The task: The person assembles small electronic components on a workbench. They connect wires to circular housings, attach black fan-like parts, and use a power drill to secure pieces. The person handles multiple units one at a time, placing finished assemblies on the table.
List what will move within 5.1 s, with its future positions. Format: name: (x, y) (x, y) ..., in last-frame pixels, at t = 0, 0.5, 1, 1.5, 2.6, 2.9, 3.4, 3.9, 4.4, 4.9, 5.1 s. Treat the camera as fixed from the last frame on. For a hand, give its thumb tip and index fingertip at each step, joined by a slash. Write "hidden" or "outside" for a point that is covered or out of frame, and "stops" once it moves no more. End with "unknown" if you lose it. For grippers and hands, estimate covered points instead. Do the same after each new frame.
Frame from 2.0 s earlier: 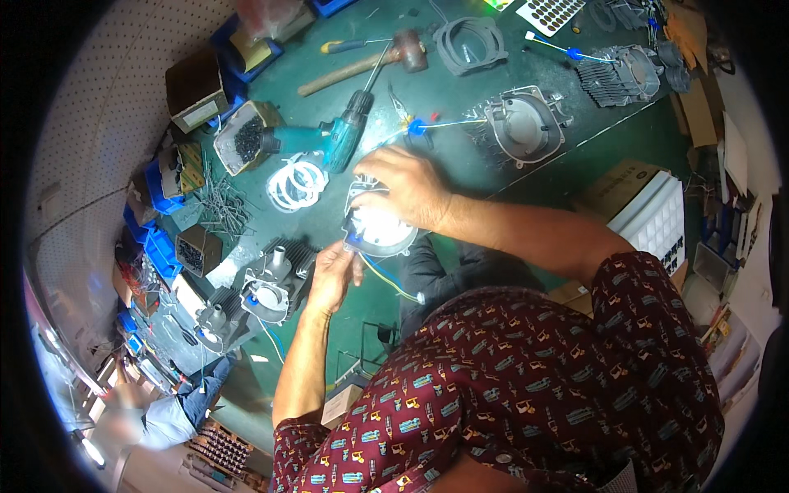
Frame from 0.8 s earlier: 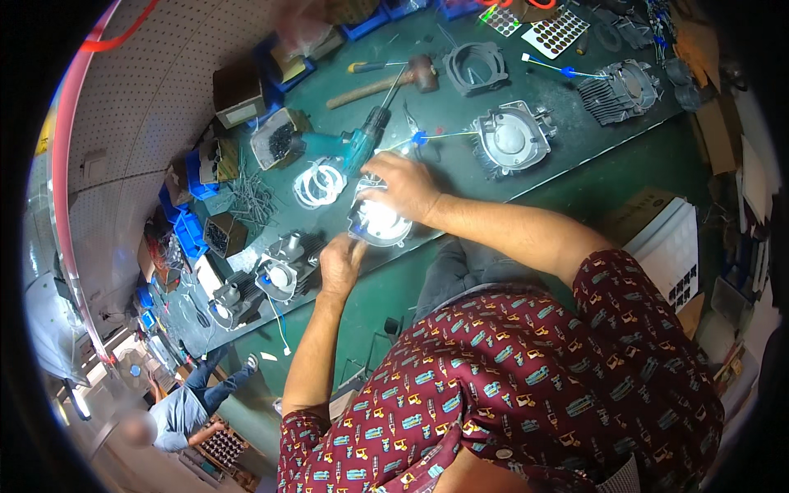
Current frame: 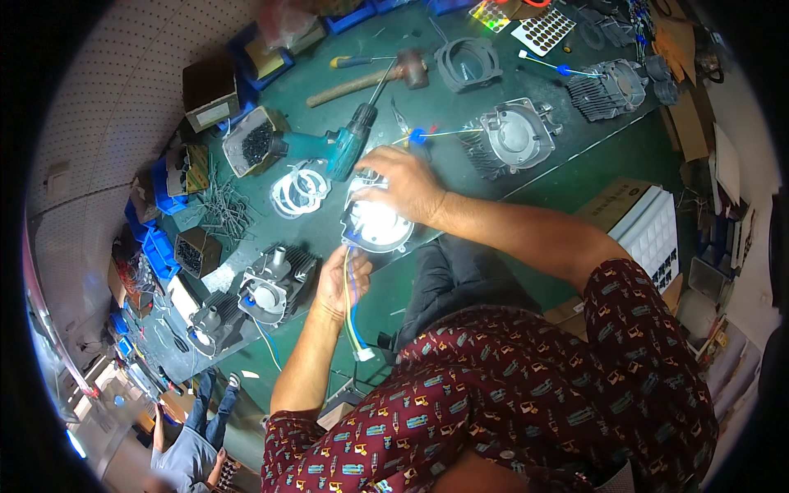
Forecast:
round finned metal housing with wire lead: (377, 219) (381, 221) (376, 216) (375, 202) (380, 218) stops
left hand: (346, 244)/(353, 253) (351, 245)/(361, 252) (354, 247)/(352, 243) (347, 246)/(343, 238) (386, 157)/(379, 134) (432, 175)/(420, 167) (457, 183)/(453, 187) (436, 148)/(430, 152) (460, 157)/(465, 160) (454, 172)/(454, 170) (453, 175)/(452, 173)
right hand: (358, 197)/(363, 169) (364, 198)/(365, 171) (359, 204)/(361, 173) (421, 137)/(419, 130) (431, 126)/(420, 129) (450, 187)/(443, 188) (475, 204)/(480, 214) (472, 221)/(481, 227) (504, 97)/(510, 65) (481, 117)/(479, 101) (478, 120)/(475, 104)

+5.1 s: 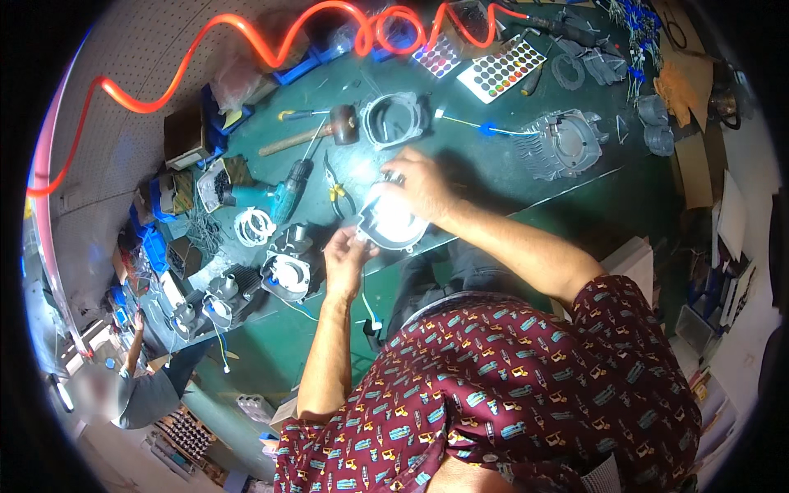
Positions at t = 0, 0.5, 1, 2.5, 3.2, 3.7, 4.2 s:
left hand: (362, 233)/(364, 229) (365, 244)/(358, 235) (364, 241)/(369, 244) (363, 242)/(362, 247) (368, 245)/(368, 245) stops

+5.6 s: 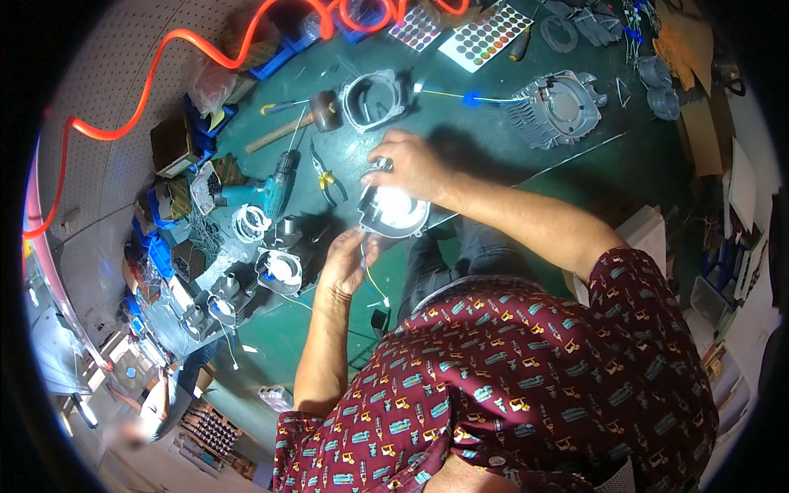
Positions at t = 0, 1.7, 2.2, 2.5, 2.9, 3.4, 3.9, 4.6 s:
left hand: (359, 228)/(370, 228) (371, 236)/(369, 234) (365, 230)/(366, 234) (363, 231)/(368, 231) (367, 231)/(366, 235) (362, 232)/(367, 232) (369, 232)/(375, 241) (369, 233)/(375, 245)

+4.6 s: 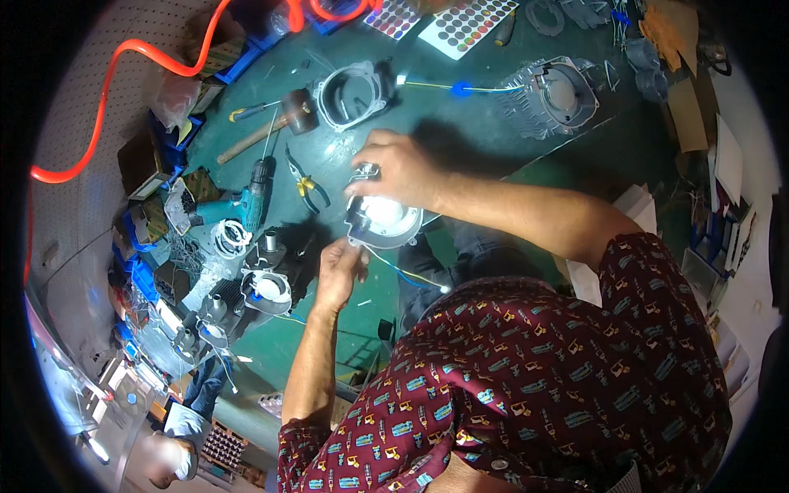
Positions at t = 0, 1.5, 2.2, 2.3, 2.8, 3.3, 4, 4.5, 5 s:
round finned metal housing with wire lead: (383, 214) (376, 194) (382, 191) (381, 192) (392, 194) stops
left hand: (358, 241)/(365, 252) (356, 233)/(354, 233) (361, 230)/(361, 243) (360, 232)/(360, 244) (388, 185)/(390, 178) (462, 118)/(462, 124) (477, 97)/(474, 92) (482, 106)/(480, 104) (483, 117)/(483, 115)
right hand: (353, 193)/(358, 167) (344, 178)/(348, 154) (430, 71)/(419, 73) (428, 78)/(413, 77) (481, 137)/(471, 149) (488, 166)/(488, 171) (572, 70)/(580, 48) (540, 76)/(543, 65) (526, 85)/(527, 73)

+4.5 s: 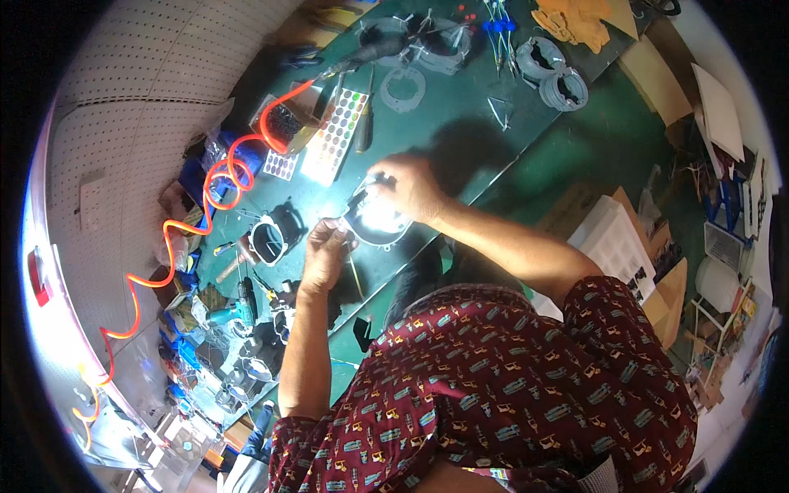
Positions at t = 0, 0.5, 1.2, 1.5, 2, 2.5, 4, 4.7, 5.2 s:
right hand: (374, 187)/(374, 173) (368, 198)/(368, 185) stops

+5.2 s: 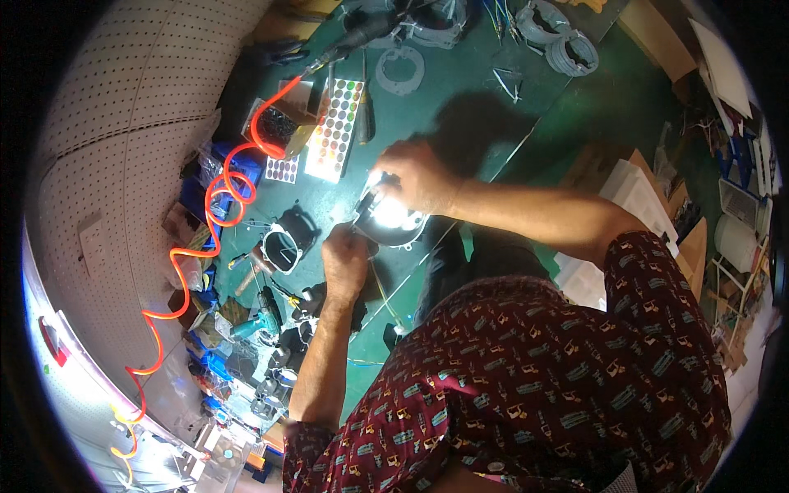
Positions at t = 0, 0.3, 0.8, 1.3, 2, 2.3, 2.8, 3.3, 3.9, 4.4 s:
left hand: (362, 236)/(365, 233) (358, 235)/(363, 228) (371, 238)/(363, 235) (362, 239)/(365, 241) (367, 244)/(360, 235) (363, 249)/(370, 247) (362, 242)/(369, 251) (361, 245)/(359, 235) (365, 228)/(376, 236) (375, 243)/(382, 243)

